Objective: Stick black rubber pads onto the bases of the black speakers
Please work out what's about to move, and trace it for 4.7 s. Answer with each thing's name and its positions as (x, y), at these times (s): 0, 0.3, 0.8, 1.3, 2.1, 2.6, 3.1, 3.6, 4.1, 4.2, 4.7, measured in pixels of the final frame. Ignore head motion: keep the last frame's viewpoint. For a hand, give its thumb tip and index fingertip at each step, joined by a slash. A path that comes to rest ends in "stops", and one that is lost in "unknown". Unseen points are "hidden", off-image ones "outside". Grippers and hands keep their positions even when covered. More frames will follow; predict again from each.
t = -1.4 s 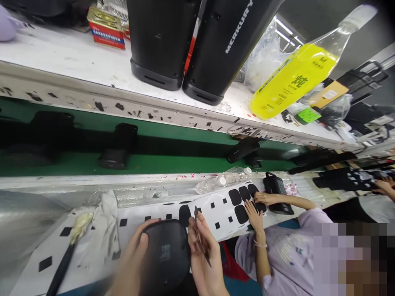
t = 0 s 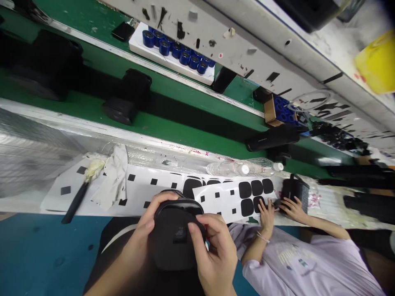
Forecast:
black speaker with handle: (176, 220) (176, 220) (177, 221) (177, 222) (177, 222) (179, 220) (178, 221) (180, 221) (179, 223) (180, 223) (182, 209)
black rubber pad with square cutout: (178, 238) (178, 239) (179, 240) (178, 240) (178, 237) (179, 232) (179, 233) (180, 234) (179, 237) (180, 236) (182, 210)
left hand: (157, 214)/(176, 199) (160, 227)/(175, 201) (162, 226)/(176, 202) (163, 226)/(177, 203) (169, 229)/(177, 202) (170, 212)/(176, 200) (173, 204)/(175, 201) (173, 205)/(177, 198) (174, 256)/(165, 195) (175, 259)/(167, 194) (187, 223)/(174, 181)
right hand: (195, 223)/(195, 222) (196, 224)/(197, 221) (197, 224)/(197, 222) (197, 225)/(197, 223) (195, 224)/(194, 221) (199, 236)/(193, 220) (190, 211)/(187, 192) (200, 206)/(189, 192) (184, 280)/(202, 193) (185, 286)/(203, 192) (190, 234)/(202, 178)

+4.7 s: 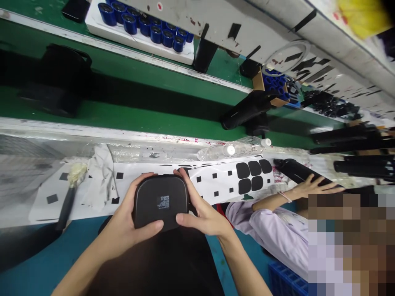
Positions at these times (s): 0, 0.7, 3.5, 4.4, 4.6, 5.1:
black speaker with handle: (162, 201) (155, 214) (168, 183) (172, 113) (178, 99) (174, 92)
black rubber pad with square cutout: (162, 202) (155, 218) hidden hidden hidden hidden
left hand: (166, 214)/(153, 174) (141, 189)/(152, 185) (161, 167)/(156, 162) (174, 146)/(163, 126) (169, 140)/(163, 130) (172, 117)/(165, 106)
right hand: (172, 223)/(182, 167) (175, 195)/(169, 183) (185, 193)/(176, 176) unknown

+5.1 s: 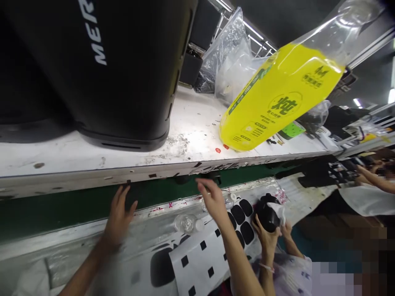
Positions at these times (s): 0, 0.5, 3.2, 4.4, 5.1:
black speaker with handle: (118, 208) (109, 209) stops
black speaker with handle: hidden (180, 181) outside outside outside
left hand: (136, 199)/(130, 187) (109, 284)/(113, 272) outside (166, 255)/(166, 245) (163, 249)/(162, 246)
right hand: (193, 183)/(193, 183) (178, 166)/(176, 169) (166, 254)/(169, 248) (167, 253)/(169, 248) (168, 261)/(168, 252)

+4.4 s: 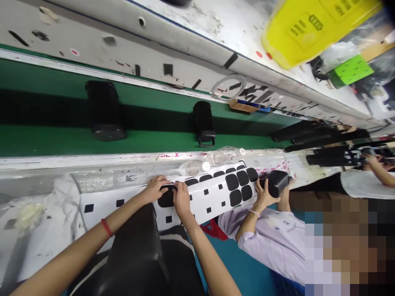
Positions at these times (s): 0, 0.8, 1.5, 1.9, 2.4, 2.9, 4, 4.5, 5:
black speaker with handle: (136, 251) (136, 251) (133, 194) (134, 193) (134, 193) (134, 193) (132, 199) (132, 215) (130, 246)
black rubber pad with square cutout: (167, 197) (166, 195) (169, 193) (168, 194) (167, 196) (165, 197) (156, 218) (138, 282) (147, 295)
left hand: (170, 189)/(170, 183) (168, 184)/(167, 182) (137, 174)/(131, 156) (172, 183)/(171, 181) (176, 186)/(171, 189) (175, 184)/(171, 185) (127, 217)/(124, 199) (117, 226)/(120, 215) (104, 260)/(123, 223)
right hand: (171, 188)/(173, 185) (172, 192)/(171, 188) (131, 190)/(145, 170) (172, 190)/(172, 185) (174, 193)/(173, 189) (171, 195)/(170, 196) (155, 193)/(149, 201) (176, 234)/(171, 245) (178, 256)/(176, 256)

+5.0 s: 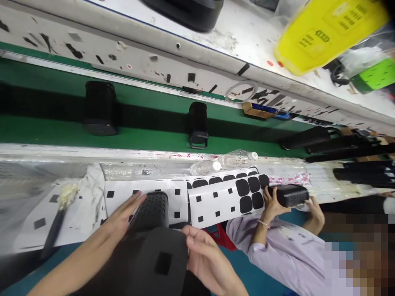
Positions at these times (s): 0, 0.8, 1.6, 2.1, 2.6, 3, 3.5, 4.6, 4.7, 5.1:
black speaker with handle: (147, 224) (146, 232) (150, 234) (150, 232) (153, 231) (154, 231) (149, 239) (151, 235) stops
black rubber pad with square cutout: (159, 263) (173, 239) (156, 255) (155, 255) (156, 255) (155, 251) (190, 268) (157, 259) stops
left hand: (126, 230)/(141, 205) (148, 210)/(158, 206) (126, 233)/(152, 209) (138, 242)/(152, 212) (139, 228)/(154, 213) (141, 223)/(152, 213) (129, 221)/(153, 214) (123, 223)/(155, 215) stops
right hand: (187, 236)/(185, 239) (182, 212)/(186, 217) (168, 231)/(172, 233) (169, 232)/(172, 233) (169, 232)/(172, 234) (168, 231)/(169, 233) (191, 237)/(195, 241) (171, 237)/(172, 240) stops

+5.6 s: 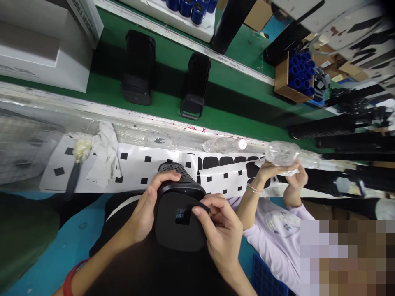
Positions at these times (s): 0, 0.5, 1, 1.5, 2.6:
black speaker with handle: (178, 199) (178, 199) (180, 198) (182, 199) (181, 183)
black rubber pad with square cutout: (180, 220) (180, 218) (181, 215) (183, 211) (182, 185)
left hand: (148, 183)/(178, 181) (152, 188)/(178, 181) (168, 190)/(177, 182) (174, 182)/(186, 180) (183, 193)/(180, 155)
right hand: (195, 206)/(199, 207) (194, 204)/(197, 206) (212, 208)/(206, 198) (202, 184)/(189, 172) (183, 219)/(212, 155)

